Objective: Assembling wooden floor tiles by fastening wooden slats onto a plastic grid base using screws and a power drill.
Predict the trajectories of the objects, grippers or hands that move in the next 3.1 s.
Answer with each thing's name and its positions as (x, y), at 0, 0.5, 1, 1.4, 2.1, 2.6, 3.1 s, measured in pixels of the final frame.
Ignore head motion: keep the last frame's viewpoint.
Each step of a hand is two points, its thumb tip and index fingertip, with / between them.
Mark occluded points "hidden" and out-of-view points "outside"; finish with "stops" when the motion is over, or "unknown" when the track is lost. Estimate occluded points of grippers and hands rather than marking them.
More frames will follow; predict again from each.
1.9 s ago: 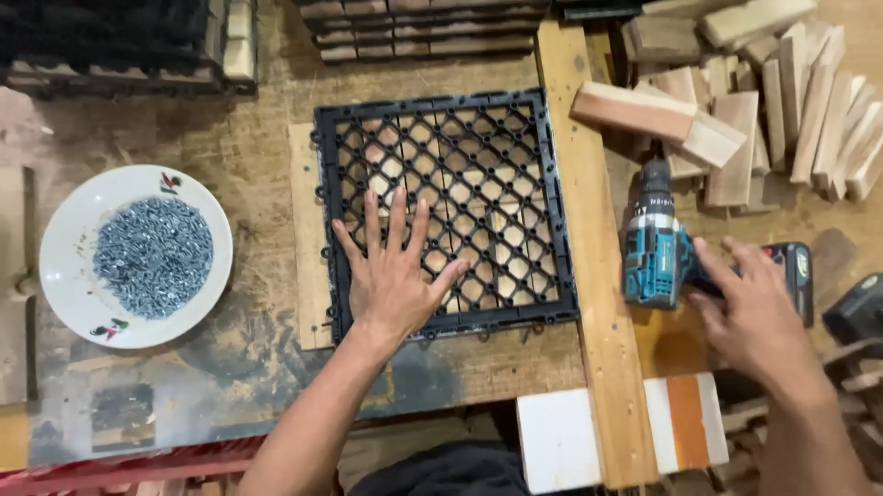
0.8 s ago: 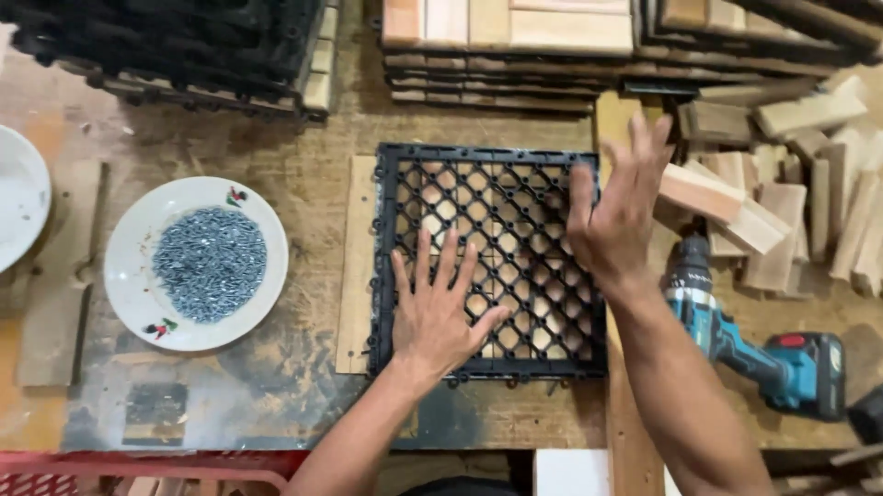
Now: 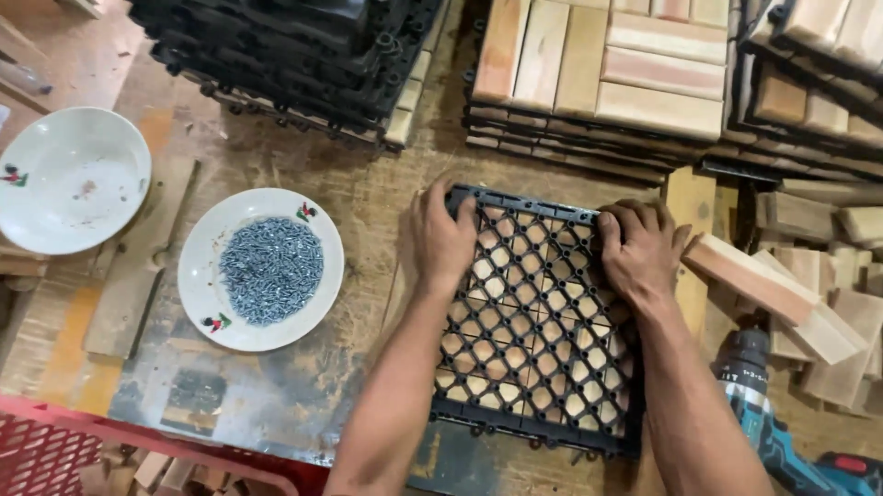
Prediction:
left hand: (474, 201)/(452, 176) (472, 179)/(471, 190) (488, 190)/(468, 164) (448, 298)/(379, 256) (465, 316)/(407, 277) (468, 323)/(413, 283) (546, 334)/(514, 272)
right hand: (600, 213)/(603, 208) (589, 218)/(602, 214) (524, 182)/(559, 160) (509, 183)/(540, 158) (431, 189)/(458, 154) (552, 307)/(590, 261) (598, 309)/(638, 263)

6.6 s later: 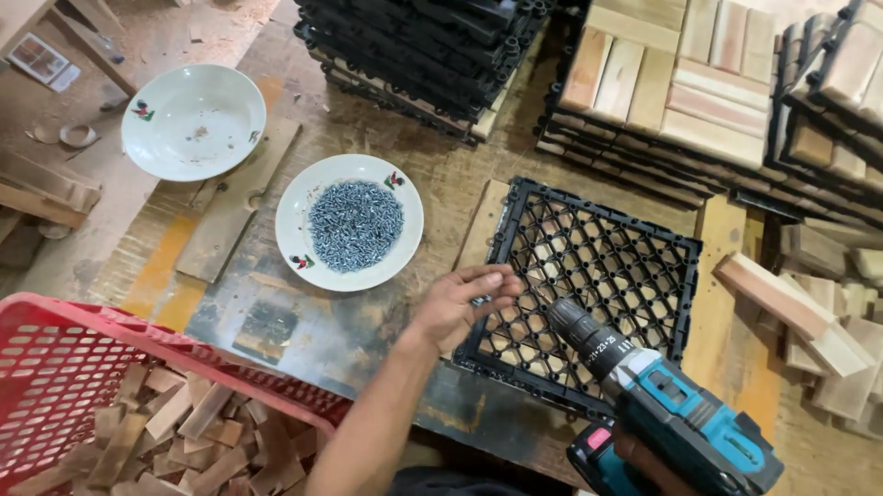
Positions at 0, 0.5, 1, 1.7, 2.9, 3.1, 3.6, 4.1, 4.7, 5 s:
teal and black cordless drill: hidden hidden (656, 421) (625, 197) (632, 196) (688, 253) (725, 318) (701, 328) (697, 319) (707, 216)
handful of small metal screws: (480, 299) (497, 315) (505, 326) hidden hidden hidden hidden (537, 264) (550, 266) (545, 258)
left hand: (498, 276)/(504, 265) (509, 278)/(518, 290) (525, 276)/(534, 310) (557, 268)/(553, 282) (562, 259)/(545, 282) (515, 232)/(511, 258) (552, 236)/(555, 245) (553, 226)/(556, 237) (569, 227)/(574, 250) (544, 240)/(560, 231)

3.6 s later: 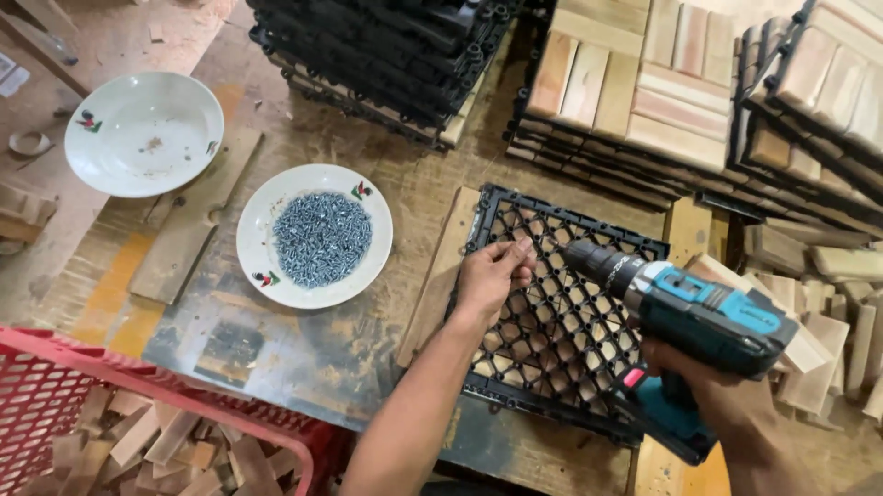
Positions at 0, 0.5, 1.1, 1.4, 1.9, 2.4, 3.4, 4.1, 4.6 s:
teal and black cordless drill: (697, 324) (674, 333) (670, 326) (678, 223) (636, 174) (624, 185) (719, 301) (693, 203) (655, 177)
handful of small metal screws: hidden (513, 270) (525, 272) (521, 263) hidden hidden (546, 269) (546, 266) (544, 276)
left hand: (527, 242)/(531, 250) (527, 231)/(531, 242) (543, 233)/(549, 255) (520, 244)/(536, 235) (529, 231)/(536, 230) (533, 231)/(536, 230) (566, 229)/(566, 245) (557, 242)/(565, 240) (564, 250)/(568, 241)
right hand: (645, 346)/(665, 303) (630, 350)/(648, 326) (652, 352)/(659, 283) (656, 268)/(660, 262) (627, 222)/(620, 210) (623, 233)/(616, 201) (692, 324)/(689, 267) (679, 249)/(688, 245) (656, 220)/(652, 207)

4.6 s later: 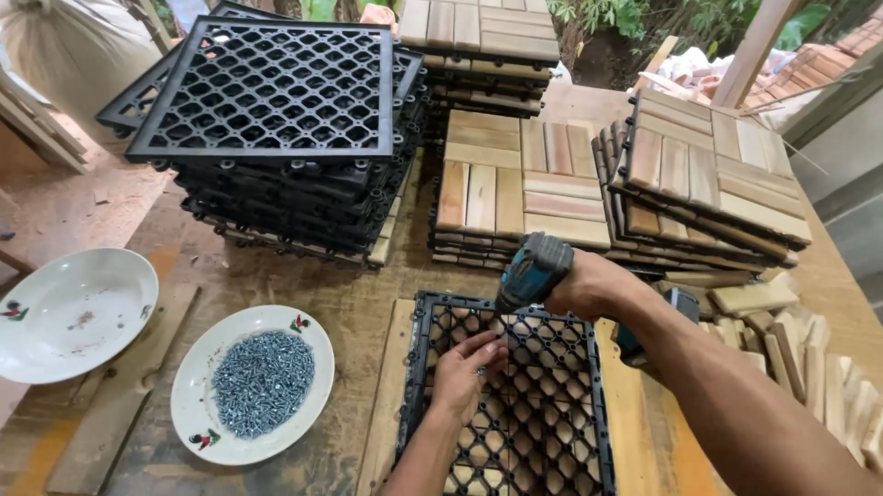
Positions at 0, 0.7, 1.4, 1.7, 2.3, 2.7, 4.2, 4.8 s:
teal and black cordless drill: (541, 273) (648, 392) (639, 332) (604, 308) (573, 279) (655, 382) (705, 371) (657, 317)
handful of small metal screws: (481, 372) (493, 363) (508, 375) (511, 382) (524, 394) (507, 377) (560, 396) (569, 400)
left hand: (493, 343)/(496, 333) (500, 325)/(505, 332) (512, 366)/(522, 351) (519, 364)/(522, 352) (540, 360)/(536, 362) (516, 337)/(518, 348) (566, 383)/(577, 365) (577, 367)/(573, 371)
right hand: (552, 308)/(546, 298) (617, 423)/(626, 432) (613, 369)/(646, 389) (595, 341)/(608, 346) (583, 324)/(587, 311) (605, 420)/(628, 420) (692, 412)/(698, 406) (641, 375)/(651, 360)

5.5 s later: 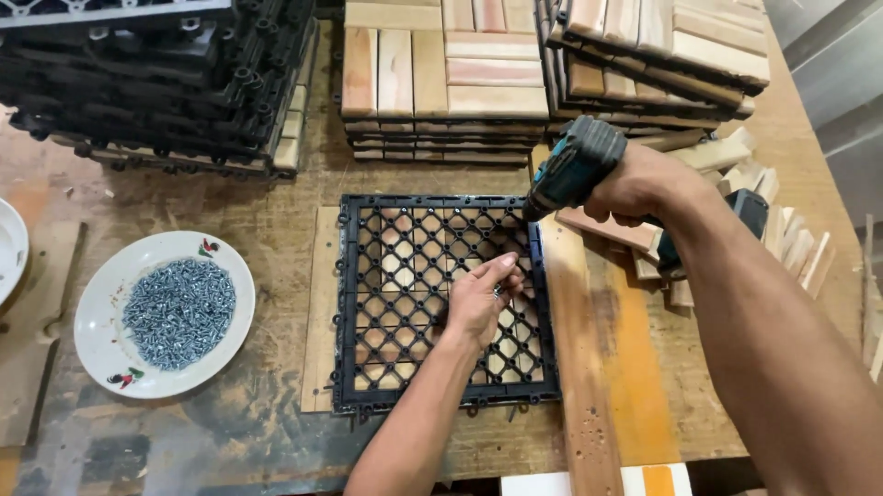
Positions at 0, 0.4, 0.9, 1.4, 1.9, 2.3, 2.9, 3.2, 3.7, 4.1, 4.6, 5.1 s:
teal and black cordless drill: (579, 168) (573, 205) (658, 326) (664, 320) (622, 245) (602, 210) (635, 319) (662, 359) (668, 347) (636, 285) (609, 240) (653, 351)
handful of small metal screws: (498, 289) (505, 292) (514, 295) (517, 316) (495, 309) (500, 311) (491, 310) (508, 318) (518, 328) (509, 327) (504, 333) (493, 322)
left hand: (512, 258)/(513, 255) (502, 246)/(506, 251) (519, 251)/(523, 261) (524, 269)/(541, 293) (498, 297)/(512, 280) (509, 287)/(512, 280) (501, 275)/(502, 277) (513, 275)/(520, 289) (528, 286)/(533, 298) (512, 309)/(524, 297) (507, 306)/(520, 300) (499, 279)/(505, 286)
right hand: (595, 212)/(593, 205) (578, 255)/(583, 224) (622, 356)/(642, 366) (650, 359)/(657, 318) (597, 287)/(622, 296) (575, 275)/(597, 259) (601, 350)/(623, 342) (616, 381)/(632, 404) (644, 382)/(646, 335) (627, 331)/(638, 326) (621, 294)/(620, 285) (615, 382)/(634, 380)

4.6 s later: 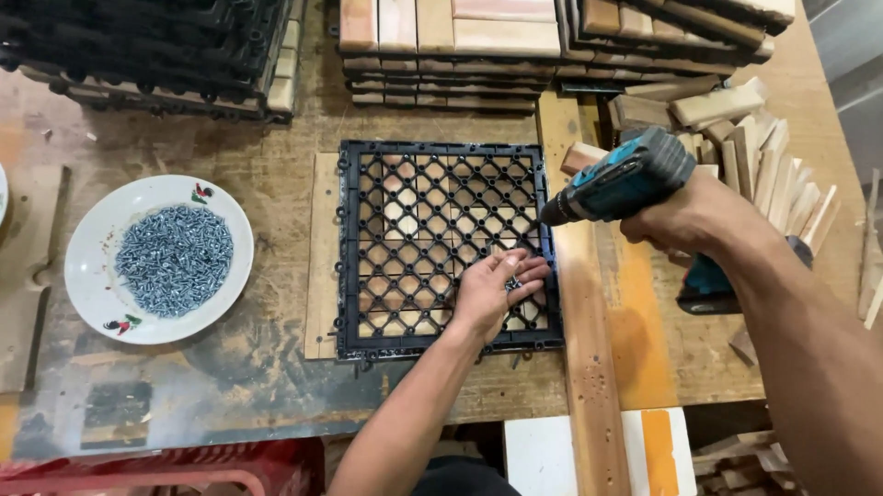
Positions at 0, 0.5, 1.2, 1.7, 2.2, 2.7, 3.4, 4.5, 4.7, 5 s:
teal and black cordless drill: (628, 182) (666, 296) (679, 295) (642, 238) (621, 227) (675, 366) (690, 338) (678, 368) (682, 379) (683, 379)
handful of small metal screws: (512, 284) (500, 274) (506, 298) (503, 305) (502, 292) (505, 300) (463, 290) (489, 316) (488, 315) (496, 317)
left hand: (515, 256)/(528, 251) (508, 229)/(513, 238) (513, 281)/(527, 266) (518, 273)/(519, 272) (513, 262)/(516, 266) (517, 257)/(520, 267) (480, 275)/(488, 257) (515, 292)/(518, 274) (513, 281)/(514, 278) (514, 281)/(518, 283)
right hand: (638, 238)/(636, 229) (627, 328)/(645, 325) (657, 338)/(668, 316) (640, 289)/(633, 256) (621, 284)/(619, 253) (618, 372)/(640, 394) (676, 389)/(673, 358) (631, 398)/(640, 393) (632, 401)/(641, 399) (632, 402)/(640, 411)

